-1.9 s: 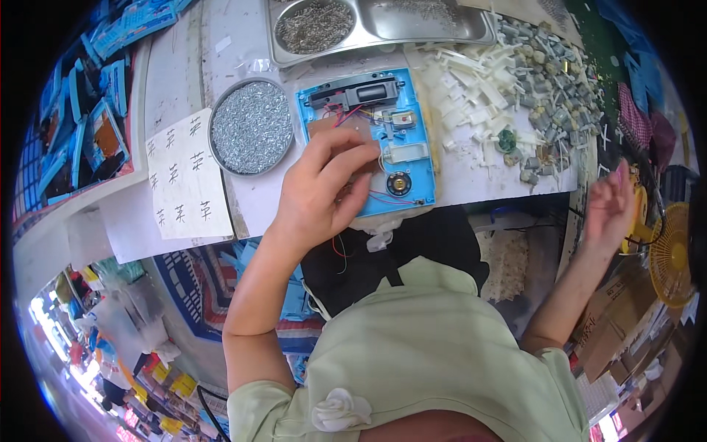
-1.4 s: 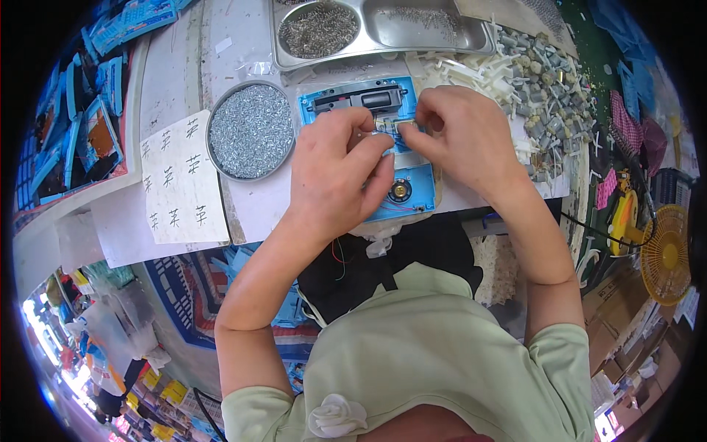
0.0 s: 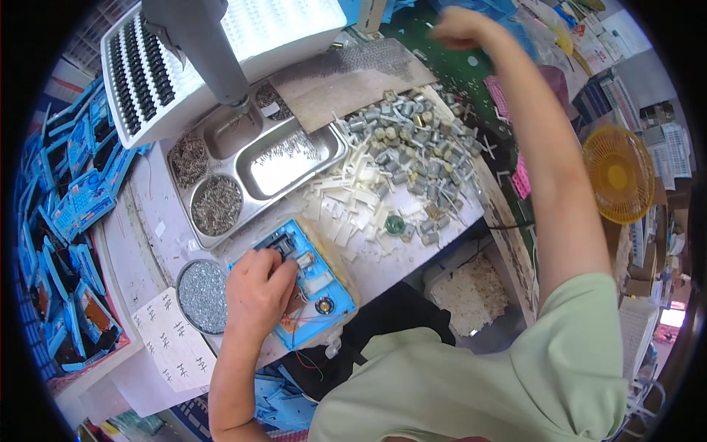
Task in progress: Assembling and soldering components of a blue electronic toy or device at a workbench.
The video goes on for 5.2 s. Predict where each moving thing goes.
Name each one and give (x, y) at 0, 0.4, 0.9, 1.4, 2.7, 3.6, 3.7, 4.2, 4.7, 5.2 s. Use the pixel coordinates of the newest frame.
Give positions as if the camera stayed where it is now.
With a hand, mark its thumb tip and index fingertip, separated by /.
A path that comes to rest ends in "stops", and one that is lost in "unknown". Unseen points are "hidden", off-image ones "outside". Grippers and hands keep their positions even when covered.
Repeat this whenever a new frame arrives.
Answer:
blue toy housing with circuit board: (296, 283) (296, 283) (296, 283) (296, 283) (285, 296) stops
blue plastic back cover: hidden hidden hidden outside (283, 296) stops
left hand: (290, 277)/(292, 265) (293, 280)/(293, 262) (303, 251)/(291, 233) (276, 255)/(263, 236) (285, 312)/(240, 293) (209, 306)/(206, 307) (205, 306)/(203, 309) (242, 283)/(236, 288) (299, 304)/(294, 304) (305, 310)/(308, 305)
right hand: (433, 40)/(450, 44) (474, 59)/(481, 61) (489, 50)/(494, 48) (541, 14)/(537, 0) (334, 289)/(302, 266) (215, 280)/(215, 272) (211, 278)/(211, 270) (253, 223)/(259, 216) (306, 299)/(296, 297) (316, 307)/(309, 305)

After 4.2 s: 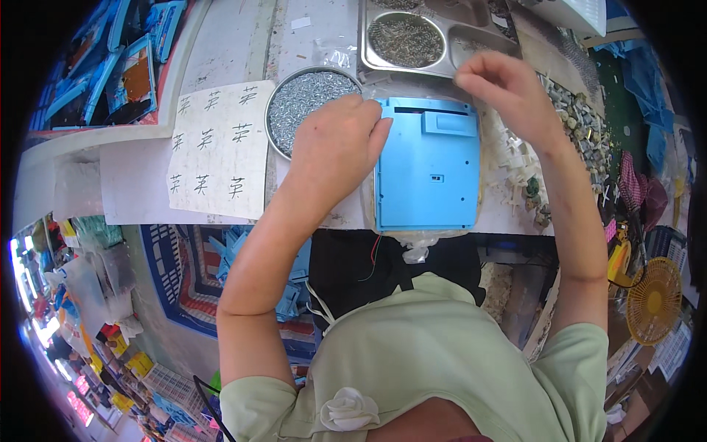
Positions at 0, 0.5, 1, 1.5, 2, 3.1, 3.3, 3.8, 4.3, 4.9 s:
left hand: (387, 123)/(372, 123) (457, 186)/(444, 182) (460, 196)/(456, 194) (452, 205)/(451, 203) (456, 162)/(461, 156) (344, 126)/(336, 122) (446, 201)/(453, 196) (364, 135)/(365, 122) (311, 107)/(300, 111) (447, 218)/(444, 208)
right hand: (458, 82)/(458, 82) (468, 187)/(471, 176) (471, 201)/(475, 193) (484, 172)/(488, 167) (457, 108)/(460, 104) (514, 126)/(516, 118) (519, 147)/(521, 139) (565, 99)/(566, 80) unknown

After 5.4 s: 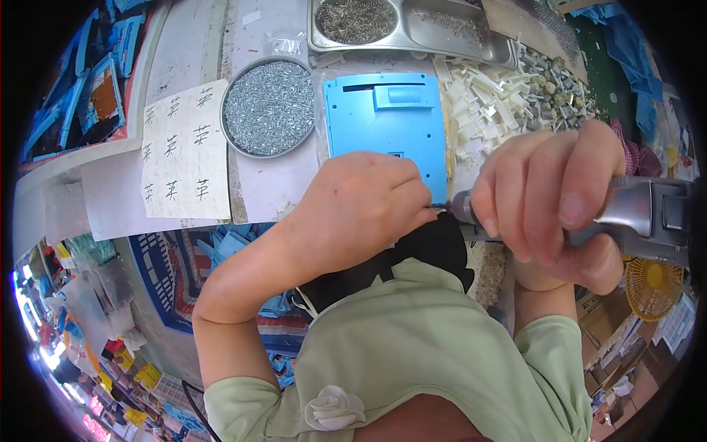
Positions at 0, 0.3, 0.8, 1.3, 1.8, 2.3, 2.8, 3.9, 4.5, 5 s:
gray electric screwdriver: (602, 212) (584, 245) (560, 272) (564, 229) (586, 112) (535, 21) (510, 146) outside outside (290, 106)
left hand: (417, 206)/(412, 195) (407, 168)/(397, 164) (413, 177)/(397, 171) (413, 182)/(405, 169) (412, 184)/(405, 170) (415, 188)/(408, 172) (382, 187)/(366, 174) (289, 117)/(276, 130) (317, 133)/(316, 126) (330, 149)/(321, 142)
right hand: (597, 280)/(578, 201) (537, 280)/(539, 228) (497, 303)/(505, 255) (481, 252)/(495, 207) (522, 112)/(518, 96) (472, 29)/(469, 30) (601, 307)/(530, 160) (330, 5)/(342, 19) (319, 24)/(321, 38) (322, 100)/(271, 87)

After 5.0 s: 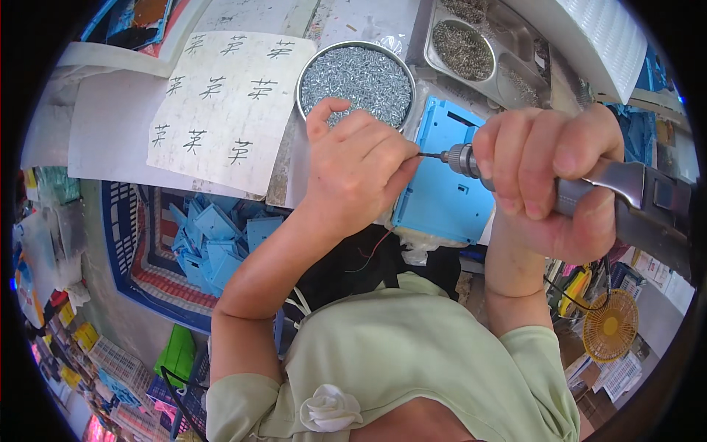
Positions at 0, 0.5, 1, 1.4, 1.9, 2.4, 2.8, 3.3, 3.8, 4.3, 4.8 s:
blue toy housing with circuit board: (447, 173) (447, 173) (447, 173) (447, 173) (447, 173) (447, 173) (447, 173) (450, 172) (165, 219) hidden hidden
blue plastic back cover: (450, 171) (450, 171) (450, 171) (450, 171) (450, 171) (450, 171) (450, 171) (453, 171) (164, 216) hidden hidden
gray electric screwdriver: (585, 193) (560, 226) (580, 237) (569, 273) (546, 286) (579, 292) (608, 231) (589, 249) (610, 230) (628, 190) (629, 174)
blue toy housing with circuit board: (146, 13) (146, 13) (146, 13) (146, 13) (146, 13) (146, 13) (146, 13) (146, 13) (146, 13) (146, 13) outside
left hand: (410, 162)/(412, 154) (360, 100)/(352, 98) (370, 98)/(348, 100) (399, 209)/(404, 203) (359, 191)/(408, 148) (418, 172)/(454, 160) (452, 198)/(471, 186) (460, 181)/(475, 160) (171, 239)/(171, 234) (191, 98)/(187, 90) outside
right hand: (615, 218)/(568, 163) (441, 225)/(458, 200) (575, 284)/(544, 223) (573, 334)/(550, 274) (473, 314)/(478, 266) (538, 306)/(529, 267) (594, 216)/(581, 198) (571, 243)/(564, 226) (648, 245)/(642, 227) (627, 198)/(615, 152) (621, 184)/(640, 156)

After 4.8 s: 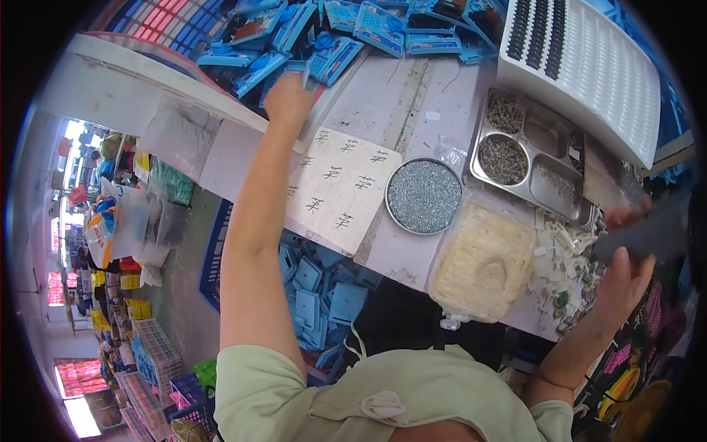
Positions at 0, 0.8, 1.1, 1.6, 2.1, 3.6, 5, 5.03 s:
gray electric screwdriver: (643, 238) (628, 106) stops
blue toy housing with circuit board: (292, 77) (494, 265) (485, 269) (497, 255) (485, 261) stops
left hand: (303, 91)/(297, 84) (432, 276)/(446, 271) (432, 270)/(453, 258) (459, 293)/(476, 258) (442, 305)/(443, 295) (422, 330)/(418, 325) (433, 308)/(439, 301) (433, 308)/(439, 301)
right hand: (621, 248)/(645, 213) (527, 246)/(517, 224) (518, 265)/(522, 248) (520, 290)/(530, 262) (508, 295)/(513, 269) (442, 305)/(450, 292) (570, 76)/(571, 74) (560, 75)/(563, 74)

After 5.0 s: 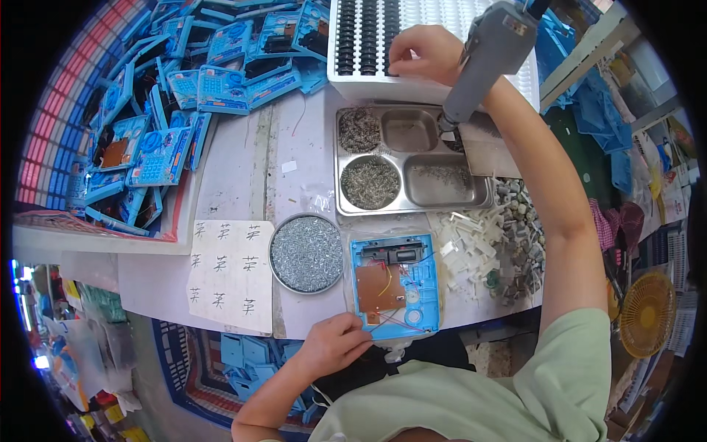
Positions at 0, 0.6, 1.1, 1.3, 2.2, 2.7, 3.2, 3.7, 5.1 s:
small round black speaker: (392, 72) (446, 133) (490, 200) (504, 227) (412, 314) stops
white plastic latch piece: hidden hidden hidden hidden hidden (453, 233) (467, 221) (516, 267) (475, 320)
left hand: (367, 346)/(367, 339) (367, 340)/(366, 334) (364, 341)/(363, 337) (365, 341)/(364, 334) (364, 341)/(364, 336) (364, 343)/(363, 336) (420, 176)/(419, 172) (451, 260)/(452, 251) (413, 288)/(411, 281)
right hand: (403, 65)/(406, 61) (388, 64)/(392, 60) (528, 57)/(524, 47) (508, 219)/(506, 206) (425, 296)/(420, 283) (453, 245)/(454, 234) (484, 234)/(480, 222) (502, 264)/(513, 250) (479, 330)/(477, 309)

